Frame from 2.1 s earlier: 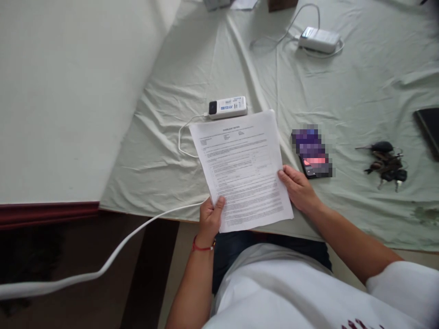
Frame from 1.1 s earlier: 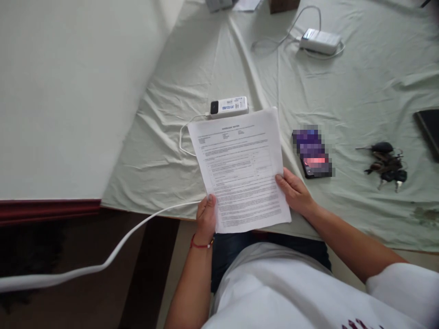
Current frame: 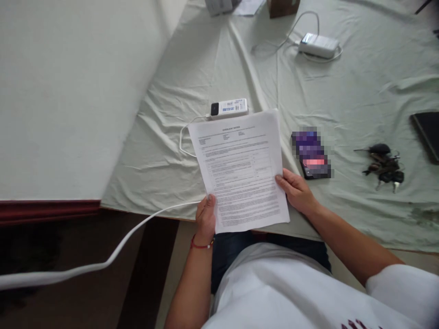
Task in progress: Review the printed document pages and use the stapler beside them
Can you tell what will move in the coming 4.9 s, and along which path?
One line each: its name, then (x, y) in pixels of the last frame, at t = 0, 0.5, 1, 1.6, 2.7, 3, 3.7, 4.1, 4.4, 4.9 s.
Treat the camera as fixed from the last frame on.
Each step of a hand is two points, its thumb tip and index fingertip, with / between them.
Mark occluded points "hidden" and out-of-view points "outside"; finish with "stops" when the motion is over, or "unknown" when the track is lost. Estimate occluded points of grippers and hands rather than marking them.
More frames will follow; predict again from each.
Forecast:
left hand: (212, 194)/(220, 187) (212, 194)/(220, 187) (212, 194)/(220, 187) (212, 194)/(220, 187) (220, 195)/(224, 188) (230, 200)/(229, 191) (231, 198)/(229, 188) stops
right hand: (276, 177)/(267, 174) (275, 177)/(266, 174) (275, 177)/(266, 174) (275, 177)/(267, 175) (275, 176)/(279, 177) (275, 176)/(279, 176) (277, 176)/(283, 175) (282, 175)/(280, 174) (279, 176)/(278, 175) (268, 206)/(262, 205)

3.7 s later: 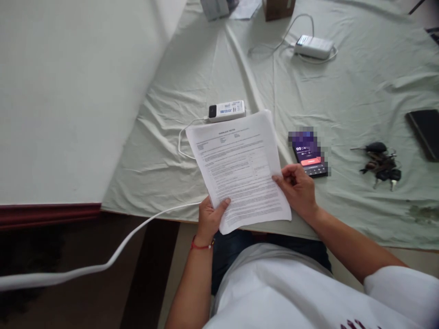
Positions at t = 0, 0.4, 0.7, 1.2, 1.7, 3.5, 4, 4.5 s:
stack of printed document pages: (240, 172) (239, 171) (240, 172) (238, 176) (236, 176) (234, 182) (233, 183) (240, 172)
right hand: (275, 176)/(281, 175) (279, 175)/(277, 174) (276, 176)/(275, 176) (265, 206)/(260, 205) (273, 222)/(264, 220) (280, 255)/(273, 257) (278, 252)/(270, 255) (277, 176)/(283, 166)

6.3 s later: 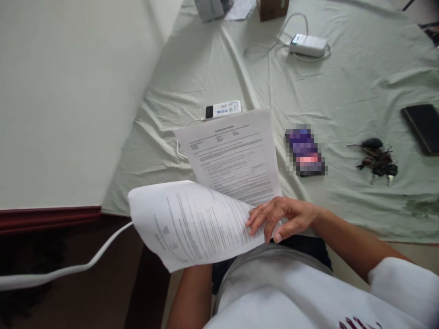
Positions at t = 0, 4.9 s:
stack of printed document pages: (228, 185) (241, 176)
right hand: (277, 245)/(272, 249) (280, 175)/(278, 175)

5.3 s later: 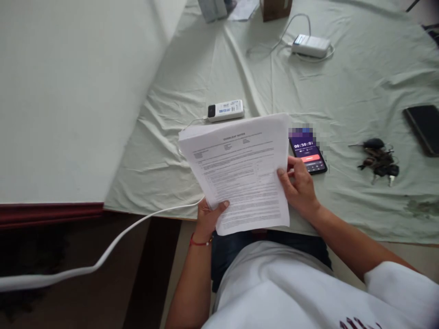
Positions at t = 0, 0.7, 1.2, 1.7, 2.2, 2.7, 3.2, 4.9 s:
stack of printed document pages: (243, 174) (255, 173) (266, 172) (264, 180) (264, 204) (269, 222) (270, 216) (269, 209)
left hand: (229, 202)/(226, 193) (235, 199)/(234, 193) (237, 189)/(230, 177) (238, 196)/(232, 184) (241, 207)/(247, 203) (237, 214)/(245, 215) (237, 209)/(243, 212) (238, 205)/(243, 210)
right hand: (279, 170)/(280, 162) (275, 181)/(271, 165) (283, 191)/(276, 175) (280, 197)/(271, 184) (286, 191)/(279, 195) (287, 204)/(282, 211) (286, 197)/(284, 204) unknown

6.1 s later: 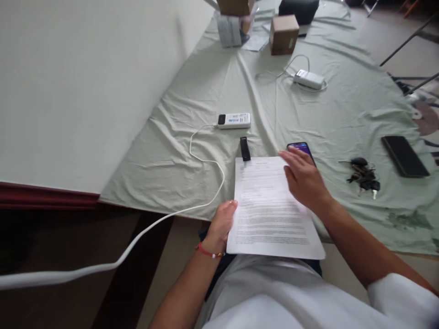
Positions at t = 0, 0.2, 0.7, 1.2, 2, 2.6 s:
stack of printed document pages: (271, 207) (271, 206) (270, 203) (270, 212) (260, 207) (261, 189)
left hand: (243, 200)/(244, 208) (243, 200)/(246, 206) (243, 198)/(244, 206) (238, 205)/(243, 212) (231, 216)/(235, 218) (270, 301)/(275, 299)
right hand: (285, 168)/(276, 154) (261, 168)/(247, 153) (253, 167)/(240, 153) (259, 169)/(252, 154) (281, 189)/(275, 187) (283, 177)/(282, 183)

